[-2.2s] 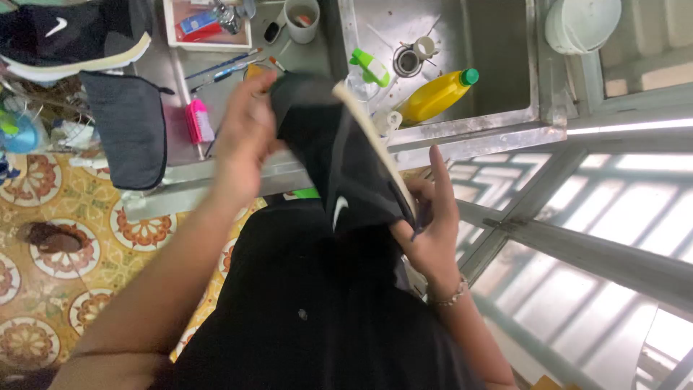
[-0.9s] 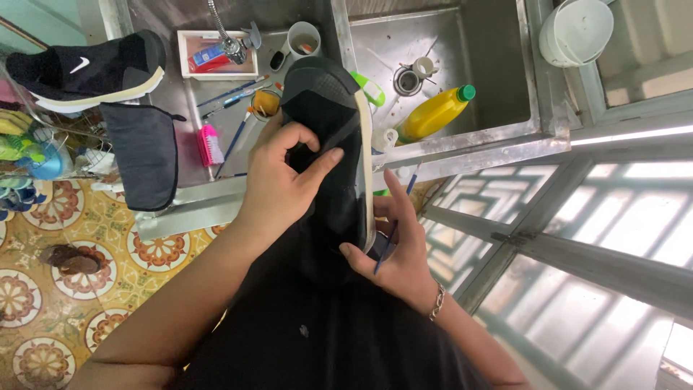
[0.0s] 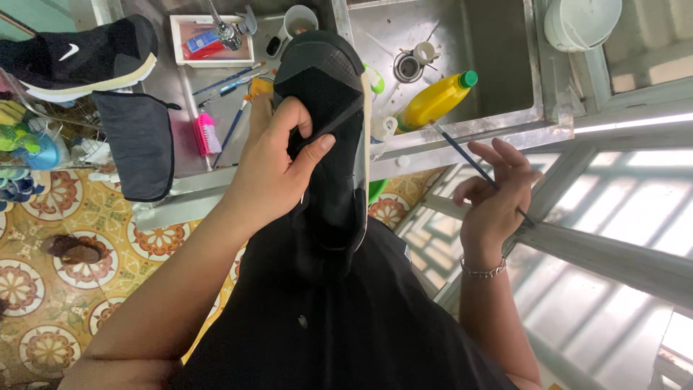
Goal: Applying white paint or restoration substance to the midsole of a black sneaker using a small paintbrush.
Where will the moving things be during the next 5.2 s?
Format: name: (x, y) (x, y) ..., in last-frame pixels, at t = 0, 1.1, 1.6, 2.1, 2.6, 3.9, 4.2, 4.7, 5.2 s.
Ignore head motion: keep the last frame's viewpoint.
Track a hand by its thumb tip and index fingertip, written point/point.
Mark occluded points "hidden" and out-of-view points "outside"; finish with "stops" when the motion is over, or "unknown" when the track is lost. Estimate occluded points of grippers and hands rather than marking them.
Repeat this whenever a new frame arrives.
black sneaker with taped sole: (329, 152) (313, 152) (319, 155) (304, 163) (299, 165) (296, 163) (301, 162) (308, 161) (313, 153)
blue-handled paintbrush: (482, 171) (410, 196) (472, 157) (469, 127) (450, 120) (465, 111) (483, 117) (481, 124) (497, 157)
left hand: (329, 140)/(305, 132) (330, 168)/(293, 124) (332, 173)/(297, 135) (320, 178)/(279, 152) (316, 181)/(274, 155) (312, 180)/(272, 153) (318, 180)/(279, 150) (323, 179)/(284, 145) (316, 159)/(285, 148)
right hand: (541, 174)/(495, 146) (379, 197)/(405, 146) (533, 169)/(485, 153) (461, 122)/(471, 121) (441, 113)/(450, 108) (456, 104)/(465, 102) (484, 107)/(490, 109) (488, 114)/(490, 117) (526, 162)/(518, 164)

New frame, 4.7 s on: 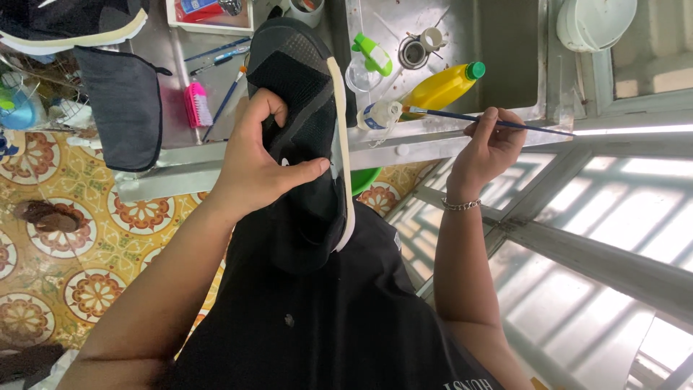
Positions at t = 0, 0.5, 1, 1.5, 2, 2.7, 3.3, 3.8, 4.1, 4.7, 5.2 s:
black sneaker with taped sole: (306, 143) (312, 135) (320, 144) stops
blue-handled paintbrush: (487, 120) (500, 156) (487, 193) (427, 224) (405, 216) (403, 225) (403, 227) (395, 230) (395, 234) (417, 227) (422, 238)
left hand: (321, 163)/(282, 124) (315, 142)/(282, 127) (304, 134)/(288, 124) (303, 137)/(290, 127) stops
right hand: (495, 111)/(497, 114) (529, 164)/(521, 165) (514, 206)/(512, 212) (434, 227)/(455, 239) (399, 223)/(424, 237) (394, 232)/(415, 242) (398, 236)/(417, 246) (387, 234)/(406, 244) (387, 240)/(406, 251) (412, 234)/(437, 242) (428, 235)/(447, 246)

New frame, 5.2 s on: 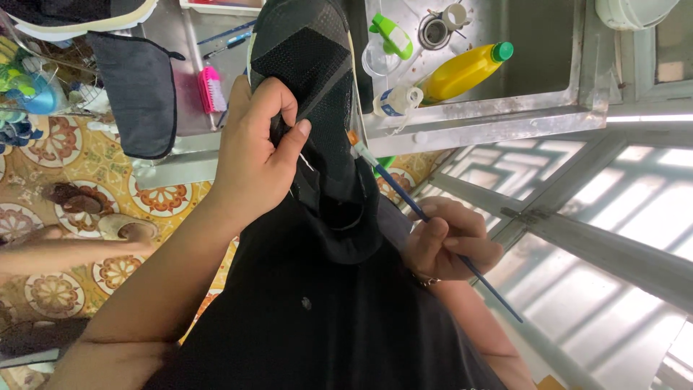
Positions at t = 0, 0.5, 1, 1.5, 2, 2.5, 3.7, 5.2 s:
blue-handled paintbrush: (434, 226) (448, 233) (464, 235) (461, 239) (451, 251) (466, 243) (538, 181) (468, 97)
left hand: (304, 123)/(288, 117) (303, 122)/(286, 117) (304, 123)/(282, 119) (304, 123)/(282, 119) (305, 126)/(282, 123) (303, 125)/(283, 124) (306, 124)/(294, 114) (294, 139)/(279, 132)
right hand: (441, 224)/(461, 236) (455, 227)/(476, 239) (466, 224)/(486, 235) (462, 236)/(485, 243) (449, 249)/(471, 257) (465, 231)/(486, 241) (553, 168)/(575, 183) (449, 89)/(460, 88)

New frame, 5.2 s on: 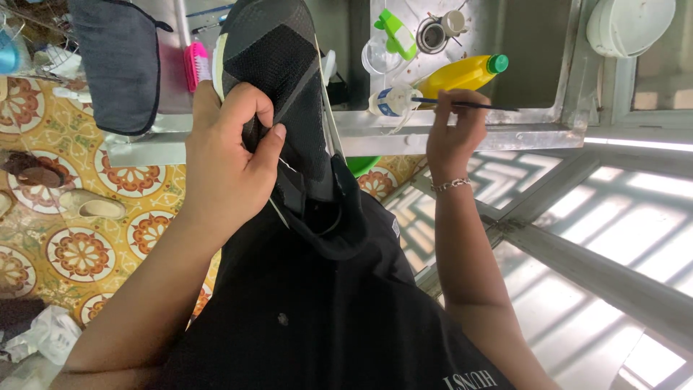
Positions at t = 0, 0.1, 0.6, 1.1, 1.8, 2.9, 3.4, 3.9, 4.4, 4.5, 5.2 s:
black sneaker with taped sole: (300, 125) (302, 124) (319, 121) (317, 116) (321, 119) (317, 122) (315, 123) (315, 122) (332, 128) (334, 129) (329, 126)
blue-handled paintbrush: (460, 104) (478, 109) (511, 126) (526, 154) (469, 192) (460, 253) (475, 253) (488, 262) (464, 275) (455, 266) (456, 271)
left hand: (278, 129)/(262, 119) (279, 126)/(263, 119) (296, 119)/(282, 109) (296, 114)/(281, 106) (302, 111)/(288, 102) (297, 113)/(280, 110) (295, 115)/(277, 110) (291, 118)/(278, 116) (307, 125)/(303, 121) (308, 127)/(307, 117) (303, 126)/(300, 117)
right hand: (442, 94)/(453, 94) (461, 97)/(474, 98) (510, 112)/(518, 120) (542, 146)/(544, 154) (488, 183)/(498, 192) (444, 231)/(473, 249) (453, 226)/(481, 244) (457, 228)/(490, 250) (431, 227)/(461, 250) (423, 223)/(451, 247) (418, 217)/(447, 242)

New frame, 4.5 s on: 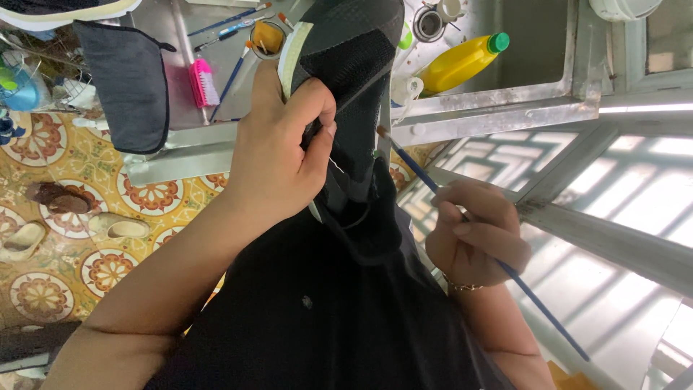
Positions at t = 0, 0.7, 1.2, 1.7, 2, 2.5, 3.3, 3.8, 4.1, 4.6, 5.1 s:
black sneaker with taped sole: (351, 125) (345, 122) (344, 125) (343, 123) (342, 124) (342, 126) (307, 140) (304, 142) (305, 143) (320, 132) (339, 128)
blue-handled paintbrush: (483, 243) (485, 247) (467, 232) (434, 232) (411, 241) (444, 233) (503, 122) (454, 92) (446, 91) (506, 105) (508, 115)
left hand: (325, 125)/(325, 115) (320, 125)/(317, 116) (322, 126)/(316, 116) (323, 125)/(316, 116) (323, 126)/(315, 117) (322, 125)/(312, 119) (295, 132)/(272, 118) (291, 135)/(270, 124) (302, 126)/(276, 125) (310, 117)/(289, 121) (324, 109)/(303, 112)
right hand: (447, 205)/(477, 224) (441, 199)/(473, 220) (428, 191)/(460, 212) (401, 187)/(434, 214) (375, 211)/(409, 236) (407, 195)/(439, 219) (492, 107)/(507, 113) (437, 82)/(446, 83) (425, 83)/(435, 85) (494, 91)/(509, 93) (519, 106)/(526, 115)

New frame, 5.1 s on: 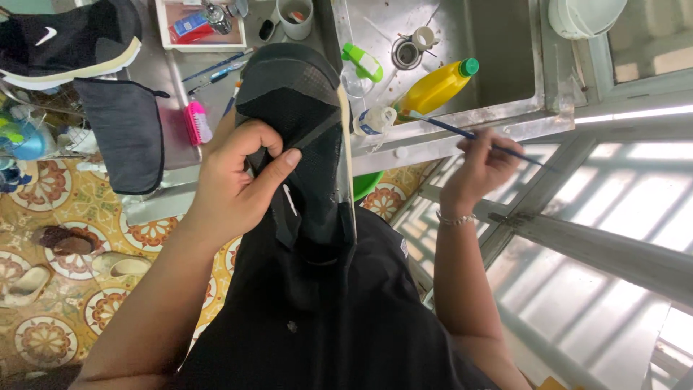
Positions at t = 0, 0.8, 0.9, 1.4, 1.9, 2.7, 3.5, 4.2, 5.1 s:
black sneaker with taped sole: (309, 168) (320, 177) (319, 178) (316, 180) (314, 177) (309, 170) (306, 165) (304, 161) (286, 162)
blue-handled paintbrush: (476, 139) (478, 198) (477, 199) (479, 221) (451, 248) (449, 257) (456, 268) (482, 255) (356, 265)
left hand: (294, 152)/(274, 157) (303, 158)/(287, 161) (301, 159)/(285, 162) (299, 160)/(282, 163) (298, 161)/(283, 163) (293, 156)/(278, 158) (293, 149)/(273, 154) (292, 146)/(271, 152) (275, 175)/(257, 160)
right hand: (486, 130)/(493, 137) (492, 196)/(515, 202) (491, 197)/(516, 197) (485, 214)/(507, 226) (444, 233)/(476, 249) (429, 244)/(462, 255) (432, 258)/(461, 267) (458, 233)/(485, 247) (330, 256)/(331, 205)

